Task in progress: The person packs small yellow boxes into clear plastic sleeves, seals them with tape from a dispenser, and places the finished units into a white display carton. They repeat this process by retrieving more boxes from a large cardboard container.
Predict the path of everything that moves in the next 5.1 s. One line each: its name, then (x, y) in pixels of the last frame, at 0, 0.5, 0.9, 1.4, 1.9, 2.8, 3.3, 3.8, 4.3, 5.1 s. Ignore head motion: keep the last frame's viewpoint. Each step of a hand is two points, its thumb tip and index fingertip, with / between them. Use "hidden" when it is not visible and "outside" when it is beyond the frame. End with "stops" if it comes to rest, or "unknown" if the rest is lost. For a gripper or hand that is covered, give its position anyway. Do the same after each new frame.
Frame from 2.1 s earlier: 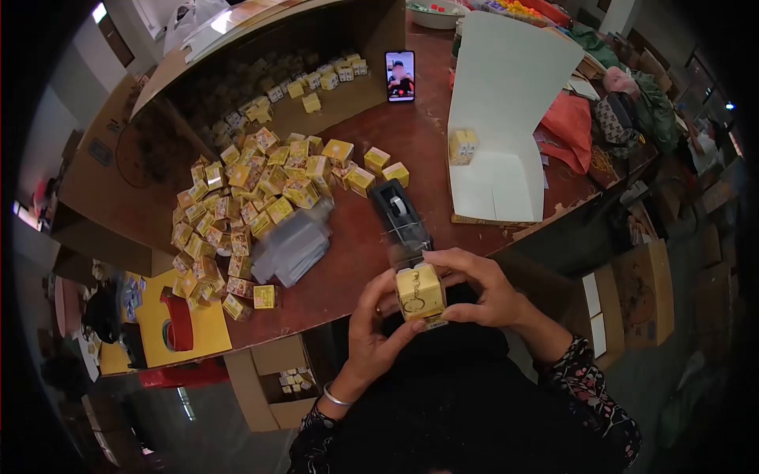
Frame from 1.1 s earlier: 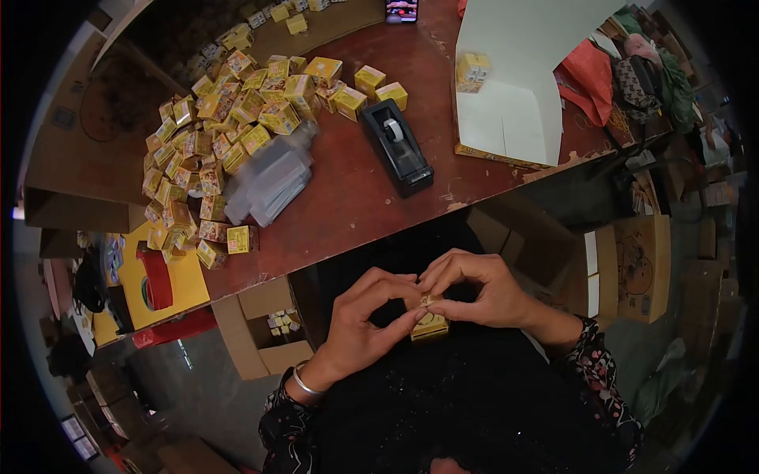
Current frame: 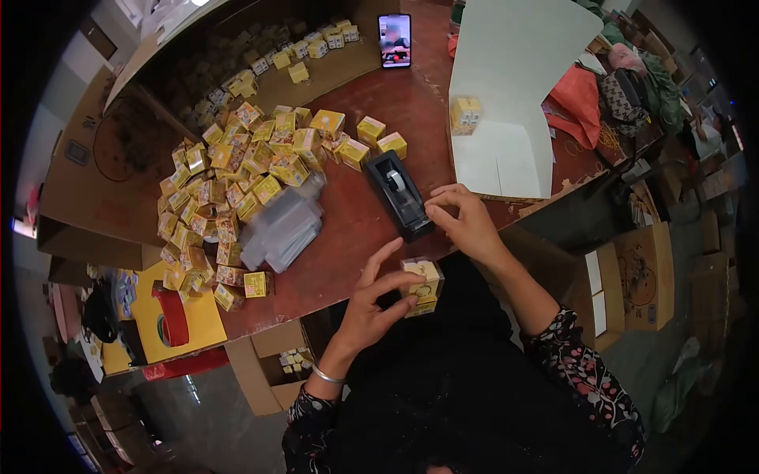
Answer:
clear sleeve pack of yellow boxes: (421, 287) (424, 280) (423, 278) (409, 260) (413, 267) (420, 272) (448, 241) (518, 136) (484, 115) (483, 116)
left hand: (414, 302)/(420, 280) (416, 284)/(426, 262) (414, 282)/(421, 258) (411, 287)/(417, 273) (412, 291)/(420, 287) (418, 293)/(411, 271) (442, 281)/(462, 278) (481, 226)/(500, 197) (479, 226)/(487, 195) (287, 225)/(269, 198)
right hand: (429, 209)/(430, 205) (429, 227)/(432, 231) (431, 230)/(434, 233) (434, 272)/(428, 271) (432, 276)/(432, 228) (428, 279)/(419, 263) (498, 223)/(477, 194) (527, 154)/(539, 116) (486, 123)/(487, 104) (456, 219)/(454, 209)

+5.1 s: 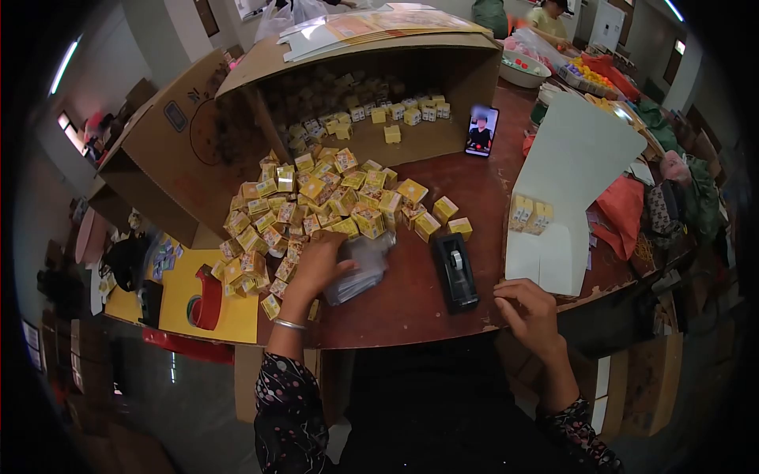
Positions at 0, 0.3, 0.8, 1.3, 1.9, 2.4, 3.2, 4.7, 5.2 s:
small yellow printed box: (460, 229) (460, 229) (460, 229) (460, 229) (460, 229) (460, 229) (458, 226) (465, 325) (513, 287)
clear plastic sleeve: hidden (357, 264) (358, 251) (384, 282) (417, 339) (432, 345) (355, 328) (418, 357) (428, 347)
left hand: (353, 266)/(345, 238) (357, 271)/(353, 238) (344, 259)/(337, 238) (376, 301)/(383, 271) (413, 357)/(410, 312) (427, 353)/(427, 323) (342, 333)/(341, 304) (380, 369)/(428, 332) (423, 364)/(426, 319)
right hand: (499, 302)/(500, 293) (475, 316)/(475, 309) (445, 340)/(444, 335) (420, 301)/(417, 266) (441, 358)/(419, 320) (458, 326)/(448, 319) (453, 227)/(474, 225) (472, 346)/(469, 313) (511, 306)/(527, 263)

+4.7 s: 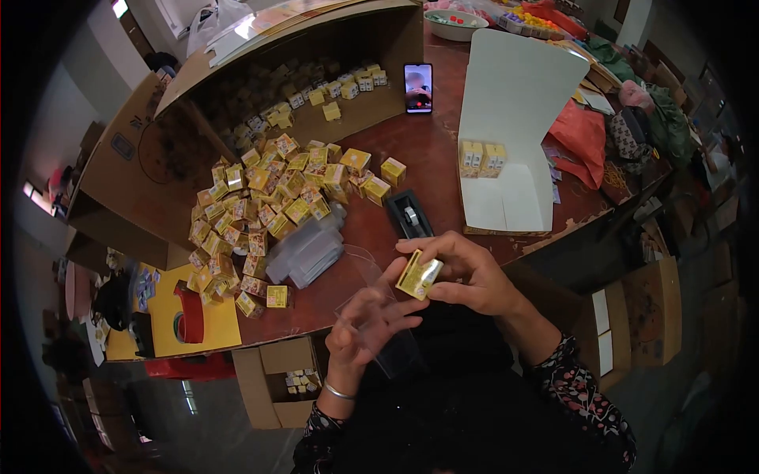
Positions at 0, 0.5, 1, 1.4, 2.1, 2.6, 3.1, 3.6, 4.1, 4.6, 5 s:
small yellow printed box: (419, 275) (459, 225) (412, 274) (401, 283) (408, 318) (412, 348) (410, 352) (411, 350) (409, 336) (433, 297) (432, 299)
clear plastic sleeve: (377, 318) (390, 306) (396, 307) (400, 291) (408, 322) (411, 352) (410, 357) (412, 356) (409, 342) (429, 307) (428, 311)
left hand: (340, 337)/(384, 291) (387, 325)/(382, 278) (401, 319)/(375, 273) (396, 311)/(374, 267) (400, 330)/(394, 303) (400, 346)/(400, 335) (401, 347)/(401, 338) (401, 343)/(402, 335) (403, 351)/(402, 332) (422, 302)/(428, 289) (423, 300)/(430, 285)
right hand: (431, 296)/(419, 262) (463, 246)/(467, 197) (427, 292)/(412, 260) (419, 296)/(400, 250) (413, 315)/(404, 293) (414, 342)/(421, 331) (407, 344)/(416, 338) (414, 340)/(418, 338) (425, 328)/(424, 316) (428, 244)/(431, 244) (432, 242)/(430, 246)

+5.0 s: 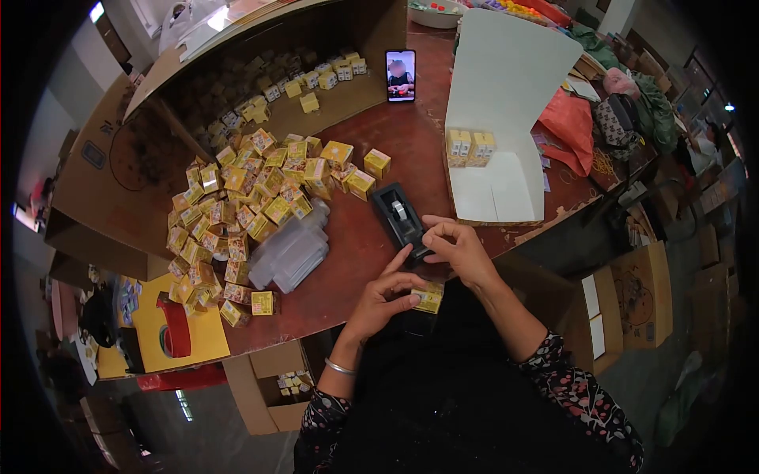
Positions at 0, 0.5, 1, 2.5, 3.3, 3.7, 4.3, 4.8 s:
small yellow printed box: (427, 297) (426, 296) (409, 279) (372, 287) (351, 278) (305, 279) (359, 362) (367, 373)
yellow keychain cube toy: (308, 103) (308, 103) (308, 103) (308, 103) (305, 102) (301, 122) (373, 289) (394, 315)
clear plastic sleeve: (423, 310) (423, 311) (410, 283) (369, 284) (346, 270) (308, 276) (352, 355) (363, 365)
left hand: (417, 299)/(423, 284) (416, 297)/(422, 281) (415, 305)/(416, 291) (384, 312)/(343, 269) (362, 295)/(329, 267) (288, 299)/(290, 252) (333, 393)/(332, 301) (340, 397)/(352, 315)
right hand: (424, 238)/(421, 241) (429, 255)/(429, 255) (437, 287)/(433, 285) (391, 311)/(384, 275) (304, 113)/(309, 101) (312, 142)/(305, 106) (399, 314)/(400, 267) (419, 296)/(406, 270)

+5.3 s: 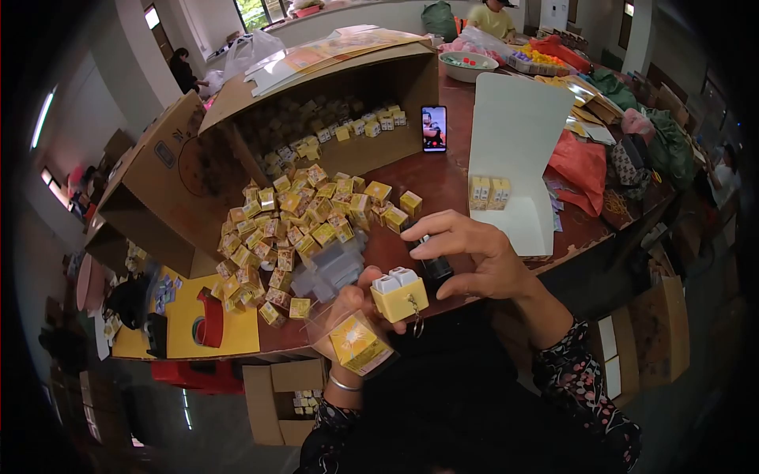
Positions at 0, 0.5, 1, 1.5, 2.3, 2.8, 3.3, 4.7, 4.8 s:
small yellow printed box: (359, 344) (392, 309) (420, 311) (427, 340) (434, 380) (433, 377) (433, 377) (437, 327) (437, 328)
yellow keychain cube toy: (400, 295) (435, 251) (411, 279) (414, 310) (426, 352) (425, 353) (423, 353) (440, 305) (441, 305)
clear plastic sleeve: (353, 338) (390, 303) (417, 301) (423, 326) (432, 369) (431, 369) (429, 367) (440, 315) (440, 316)
left hand: (333, 307)/(350, 304) (372, 319)/(383, 273) (421, 323)/(400, 281) (422, 342)/(400, 297) (423, 370)/(419, 357) (422, 361)/(422, 349) (421, 373)/(423, 357) (433, 314)/(440, 299) (433, 313)/(438, 297)
right hand: (431, 294)/(417, 255) (447, 263)/(446, 226) (423, 299)/(418, 264) (435, 334)/(429, 291) (439, 362)/(443, 353) (431, 355)/(437, 349) (438, 368)/(437, 358) (448, 279)/(449, 280) (450, 277)/(451, 279)

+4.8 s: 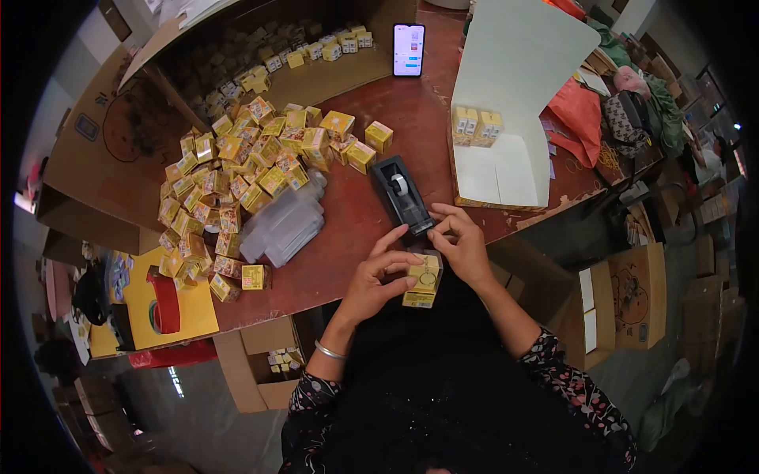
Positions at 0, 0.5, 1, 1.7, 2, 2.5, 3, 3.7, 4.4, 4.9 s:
small yellow printed box: (419, 296) (406, 273) (417, 284) (402, 246) (471, 190) (507, 137) stops
yellow keychain cube toy: (425, 274) (404, 262) (415, 266) (431, 265) (502, 202) (511, 125) stops
clear plastic sleeve: (422, 283) (404, 265) (416, 272) (418, 257) (488, 197) (509, 130) stops
clear plastic sleeve: hidden hidden hidden hidden hidden hidden hidden (297, 214) (247, 182) (350, 270)
left hand: (413, 280)/(418, 260) (406, 290)/(414, 275) (414, 297)/(416, 282) (430, 300)/(442, 303) (460, 268)/(490, 258) (470, 229)/(480, 200) (386, 228)/(376, 206) (291, 228)/(272, 201) (229, 170)/(220, 173) (335, 278)/(329, 253)
right hand: (431, 231)/(432, 232) (431, 273)/(423, 270) (430, 273)/(445, 234) (472, 241)/(437, 222) (505, 219)/(521, 177) (515, 138)/(513, 114) (524, 136)/(526, 112) (412, 246)/(409, 232) (385, 284)/(376, 272) (378, 269)/(365, 242)

